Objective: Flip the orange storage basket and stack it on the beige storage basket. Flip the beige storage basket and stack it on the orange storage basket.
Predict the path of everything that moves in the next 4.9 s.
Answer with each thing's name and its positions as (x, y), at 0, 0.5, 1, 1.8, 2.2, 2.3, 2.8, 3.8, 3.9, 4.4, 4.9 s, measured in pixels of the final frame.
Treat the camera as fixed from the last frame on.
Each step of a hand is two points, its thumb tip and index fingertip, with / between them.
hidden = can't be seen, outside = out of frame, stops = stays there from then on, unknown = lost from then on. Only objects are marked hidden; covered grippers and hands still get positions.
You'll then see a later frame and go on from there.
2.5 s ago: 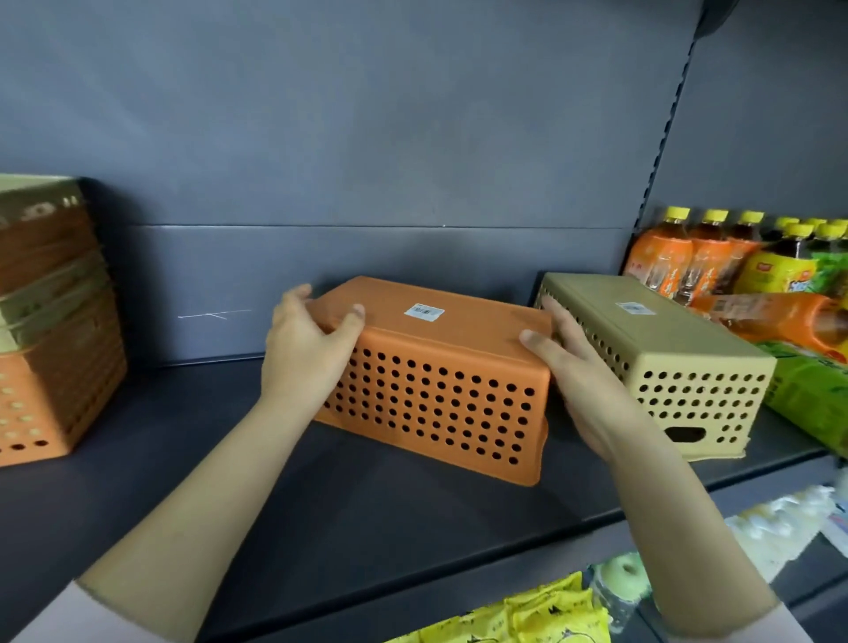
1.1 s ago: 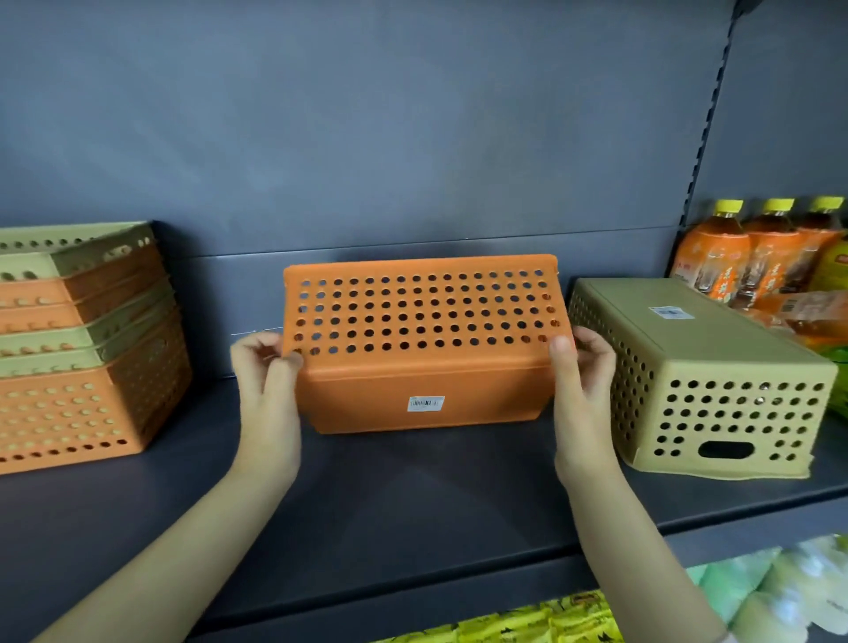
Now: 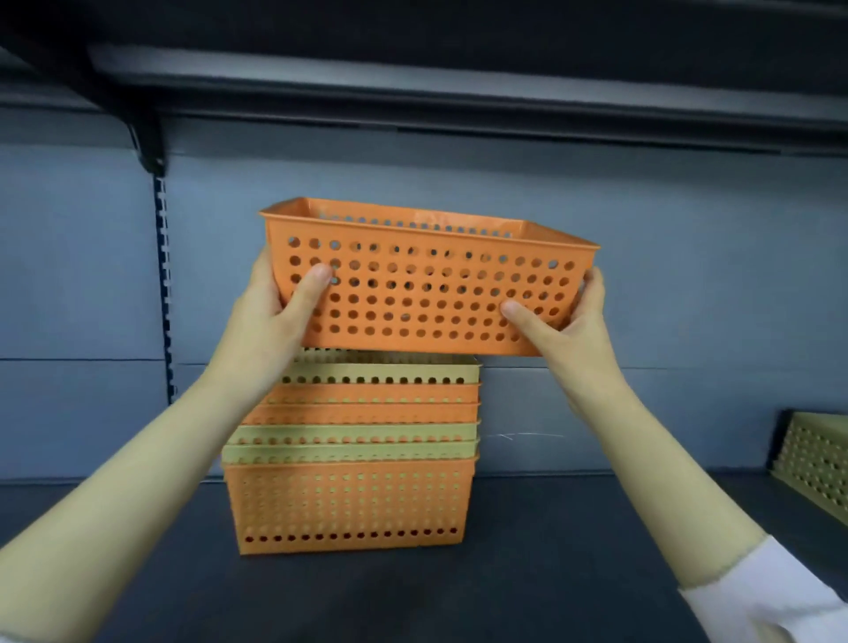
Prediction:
orange perforated storage basket: (428, 281) (385, 311) (390, 349) (442, 347) stops
beige perforated storage basket: (818, 461) (818, 461) (818, 461) (818, 461) (818, 461) (818, 461) (818, 461) outside outside outside outside
left hand: (314, 263)/(313, 246) (261, 306)/(229, 258) (257, 337)/(255, 324) (438, 369)/(413, 333) (679, 394)/(660, 365) (751, 408)/(726, 377) outside outside/(764, 410) outside/(762, 408) outside/(794, 471) outside/(822, 416)
right hand: (497, 310)/(553, 257) (413, 325)/(475, 254) (423, 360)/(457, 331) (596, 362)/(597, 334) (823, 388)/(823, 355) outside outside outside outside outside outside

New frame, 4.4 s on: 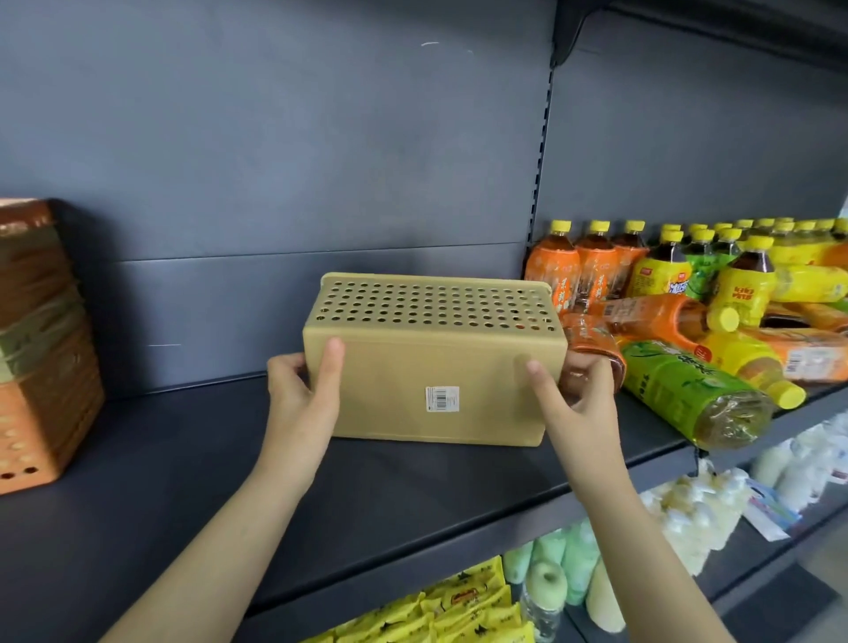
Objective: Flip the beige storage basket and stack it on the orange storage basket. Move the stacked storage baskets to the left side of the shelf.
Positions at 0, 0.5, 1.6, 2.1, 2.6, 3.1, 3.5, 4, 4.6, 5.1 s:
orange perforated storage basket: (24, 212) (24, 212) (24, 212) (24, 212) (24, 212) (0, 261) outside outside outside hidden
beige perforated storage basket: (435, 361) (438, 339) outside outside outside outside outside outside outside hidden
stack of orange and beige baskets: (42, 361) (42, 361) (42, 361) (42, 361) (42, 361) outside outside outside outside hidden
left hand: (337, 331)/(325, 357) (328, 279)/(323, 294) outside outside outside outside outside outside outside unknown
right hand: (529, 355)/(549, 357) (538, 319)/(555, 314) outside outside outside outside outside outside/(39, 291) outside/(41, 332) unknown

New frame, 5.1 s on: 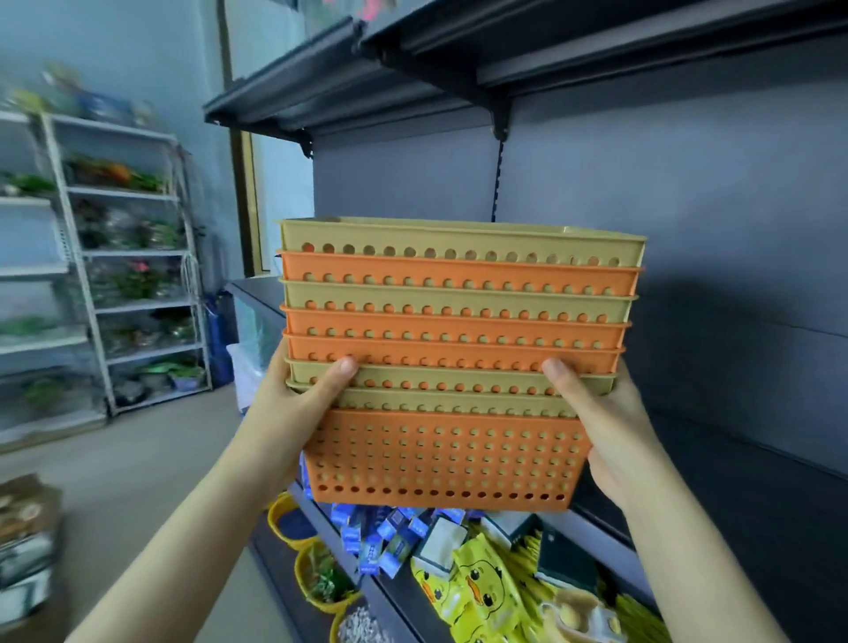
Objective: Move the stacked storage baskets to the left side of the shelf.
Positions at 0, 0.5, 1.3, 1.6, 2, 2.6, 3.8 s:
orange perforated storage basket: (457, 274) (169, 251) (177, 214) (182, 208) (223, 207) (274, 219) (302, 222)
beige perforated storage basket: (461, 243) (147, 222) (170, 201) (171, 197) (207, 196) (257, 207) (285, 210)
stack of orange and beige baskets: (450, 398) (190, 362) (192, 280) (194, 266) (227, 256) (271, 258) (298, 261)
left hand: (358, 356)/(338, 332) (49, 341)/(32, 307) (136, 267)/(81, 229) (144, 254)/(102, 220) (183, 251)/(154, 213) (240, 252)/(227, 220) (274, 264)/(268, 233)
right hand: (549, 374)/(555, 336) (227, 331)/(268, 289) (219, 259)/(253, 224) (214, 253)/(247, 223) (235, 252)/(260, 217) unknown

